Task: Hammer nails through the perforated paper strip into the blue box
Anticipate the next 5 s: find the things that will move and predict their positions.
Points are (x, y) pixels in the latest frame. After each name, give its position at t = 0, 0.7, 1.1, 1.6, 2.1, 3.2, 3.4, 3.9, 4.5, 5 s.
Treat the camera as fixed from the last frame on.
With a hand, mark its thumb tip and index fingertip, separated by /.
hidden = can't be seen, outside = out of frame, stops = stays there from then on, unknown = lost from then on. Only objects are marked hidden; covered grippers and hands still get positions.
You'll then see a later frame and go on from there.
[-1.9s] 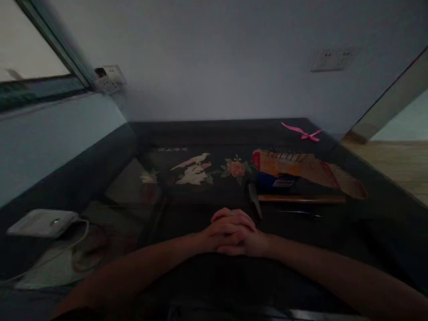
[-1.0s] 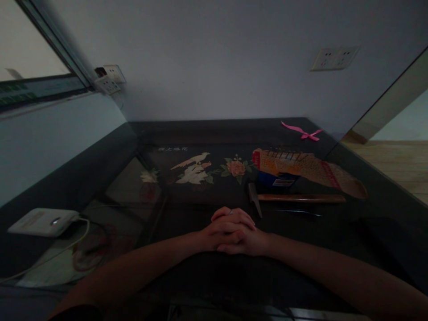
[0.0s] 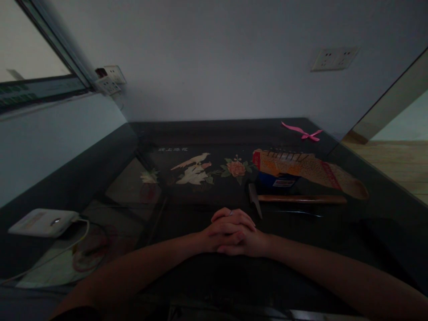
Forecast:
left hand: (230, 219)/(221, 208) (232, 222)/(222, 206) (228, 222)/(220, 208) (229, 230)/(219, 211) (229, 221)/(220, 207) (230, 225)/(223, 208) (231, 227)/(220, 209) (230, 222)/(221, 207) stops

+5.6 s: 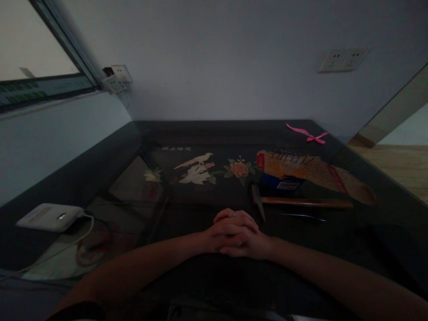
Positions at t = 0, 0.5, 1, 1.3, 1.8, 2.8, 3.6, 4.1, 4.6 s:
right hand: (219, 256)/(209, 236) (219, 256)/(209, 237) (219, 256)/(209, 236) (219, 256)/(209, 236) (219, 256)/(209, 235) (219, 256)/(209, 236) (219, 256)/(209, 237) (219, 256)/(209, 236) (221, 265)/(206, 232)

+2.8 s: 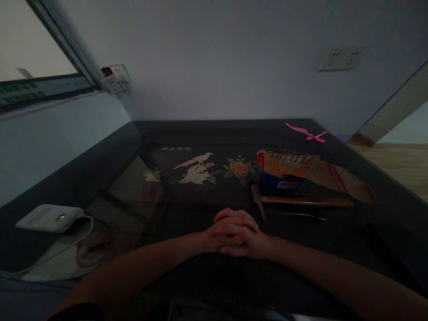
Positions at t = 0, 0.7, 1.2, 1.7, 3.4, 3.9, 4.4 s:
orange and red perforated paper strip: (313, 171) (313, 171) (313, 171) (313, 171) (266, 158) (247, 167) (251, 183)
blue box: (282, 183) (282, 183) (282, 183) (282, 183) (246, 175) (232, 186) (230, 204)
left hand: (228, 222)/(225, 214) (231, 224)/(226, 212) (231, 218)/(225, 210) (246, 217)/(243, 203) (228, 198)/(234, 193) (208, 172)/(212, 164) (210, 182)/(213, 178)
right hand: (219, 256)/(210, 236) (219, 256)/(209, 237) (219, 256)/(209, 236) (221, 264)/(206, 231) (264, 155)/(263, 153) unknown

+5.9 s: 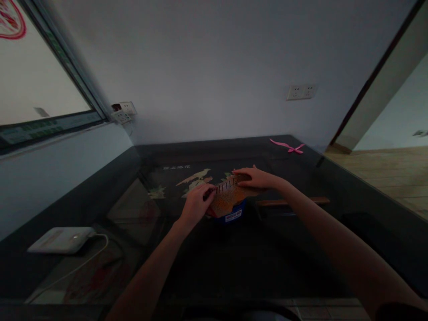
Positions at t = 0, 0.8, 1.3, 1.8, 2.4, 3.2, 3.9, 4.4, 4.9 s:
orange and red perforated paper strip: (238, 191) (242, 201) stops
left hand: (214, 192)/(217, 191) (215, 193)/(217, 192) (215, 192)/(218, 192) (216, 194)/(219, 194) (218, 194)/(220, 195) (215, 191)/(217, 193) (180, 205)/(182, 206) (178, 207)/(181, 205) (176, 209)/(182, 205)
right hand: (239, 185)/(231, 175) (241, 191)/(236, 183) (243, 192)/(238, 186) (243, 191)/(238, 191) (240, 188)/(236, 190) (237, 191)/(233, 195) (210, 234)/(206, 235) (182, 226)/(181, 227) (181, 224)/(180, 219)

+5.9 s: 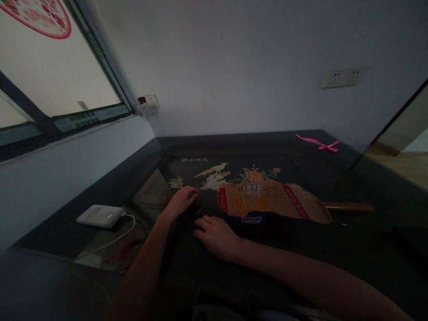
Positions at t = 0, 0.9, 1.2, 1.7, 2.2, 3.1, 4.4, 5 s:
small metal nail: (245, 188) (245, 188) (245, 188) (246, 189) (247, 190) (221, 176) hidden hidden
small metal nail: (257, 187) (257, 187) (257, 187) (250, 188) (253, 186) (246, 187) hidden hidden
left hand: (196, 195)/(199, 194) (191, 195)/(195, 191) (212, 183)/(216, 181) (245, 190)/(245, 191) (246, 190)/(245, 192) (222, 177)/(223, 178) (185, 205)/(191, 200) (188, 202)/(192, 200)
right hand: (200, 237)/(197, 236) (254, 263)/(237, 261) (266, 193)/(257, 187) (251, 188)/(247, 189) (252, 183)/(251, 186) (246, 188)/(248, 194) (189, 210)/(188, 205) (193, 209)/(192, 210)

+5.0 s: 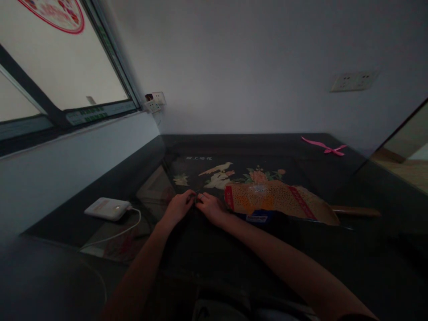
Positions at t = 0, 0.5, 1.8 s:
orange and red perforated paper strip: (278, 201) (278, 201) (289, 199)
left hand: (193, 199)/(197, 197) (194, 199)/(196, 197) (265, 222)/(268, 178)
right hand: (199, 206)/(197, 207) (200, 226)/(197, 226) (273, 252)/(264, 255)

